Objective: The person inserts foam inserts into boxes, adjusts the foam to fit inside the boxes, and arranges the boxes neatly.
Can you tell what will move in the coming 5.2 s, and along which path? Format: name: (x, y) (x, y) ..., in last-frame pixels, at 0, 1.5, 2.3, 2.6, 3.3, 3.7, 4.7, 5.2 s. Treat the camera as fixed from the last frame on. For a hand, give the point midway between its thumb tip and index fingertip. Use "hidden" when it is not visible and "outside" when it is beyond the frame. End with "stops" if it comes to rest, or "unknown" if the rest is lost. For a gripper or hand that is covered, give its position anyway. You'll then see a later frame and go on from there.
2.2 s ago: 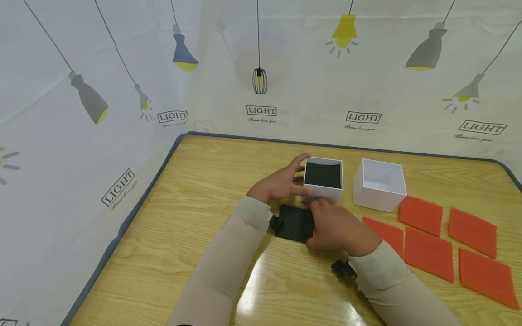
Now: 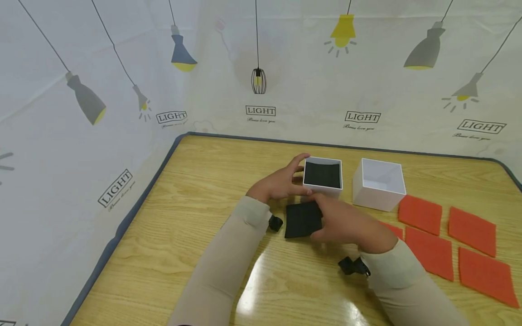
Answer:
black foam square: (303, 220) (322, 174) stops
right hand: (307, 214) (328, 176) (327, 176) (324, 180) (312, 188) (311, 190) stops

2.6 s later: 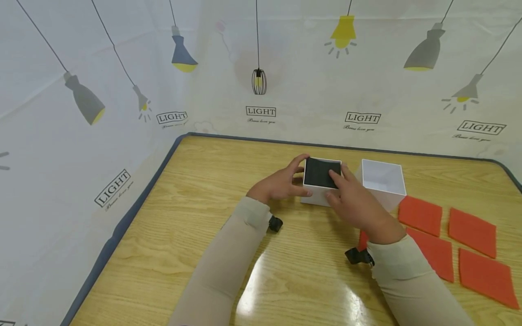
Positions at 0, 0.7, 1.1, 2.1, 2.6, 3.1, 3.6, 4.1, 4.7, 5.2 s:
right hand: (324, 181) (312, 188) (312, 191) (312, 193) (312, 193) (312, 194) (312, 194) (311, 192) stops

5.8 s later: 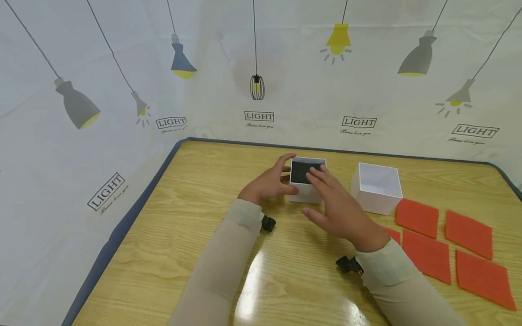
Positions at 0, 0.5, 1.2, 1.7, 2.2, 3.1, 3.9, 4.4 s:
left hand: (296, 171) (296, 170) (300, 148) (343, 155) (369, 162) (365, 170) (364, 176) (363, 179)
right hand: (303, 191) (303, 192) (329, 199) (369, 213) (395, 208) (397, 210) (385, 230) (383, 240)

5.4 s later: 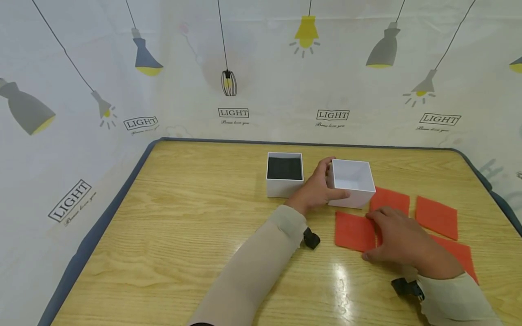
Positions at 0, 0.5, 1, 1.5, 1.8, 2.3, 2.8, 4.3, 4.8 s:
red foam square: (356, 233) (356, 233) (357, 232) (359, 229) (363, 226) (367, 222) (374, 201) (364, 164) (358, 170)
right hand: (358, 233) (360, 235) (362, 231) (362, 222) (366, 219) (371, 215) (379, 199) (373, 164) (367, 167)

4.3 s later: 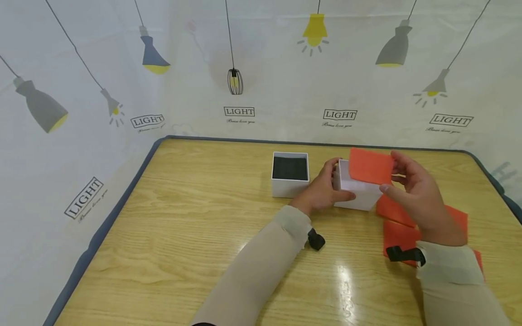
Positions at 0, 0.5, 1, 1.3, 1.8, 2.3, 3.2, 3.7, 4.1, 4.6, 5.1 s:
red foam square: (371, 167) (365, 171) (361, 174) (360, 174) (359, 174) (359, 174) (356, 174) (356, 174) (356, 173) (355, 174) (350, 174)
right hand: (379, 167) (374, 169) (370, 169) (369, 169) (367, 171) (366, 174) (349, 185) (348, 185) (346, 188) (349, 184) (347, 180)

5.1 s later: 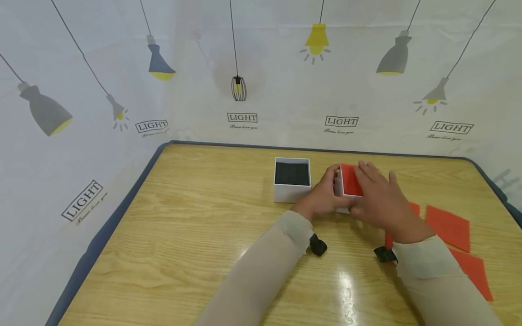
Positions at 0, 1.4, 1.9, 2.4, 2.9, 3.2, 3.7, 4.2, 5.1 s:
right hand: (349, 185) (347, 197) (347, 198) (348, 200) (348, 201) (347, 200) (356, 188) (387, 181) (412, 217)

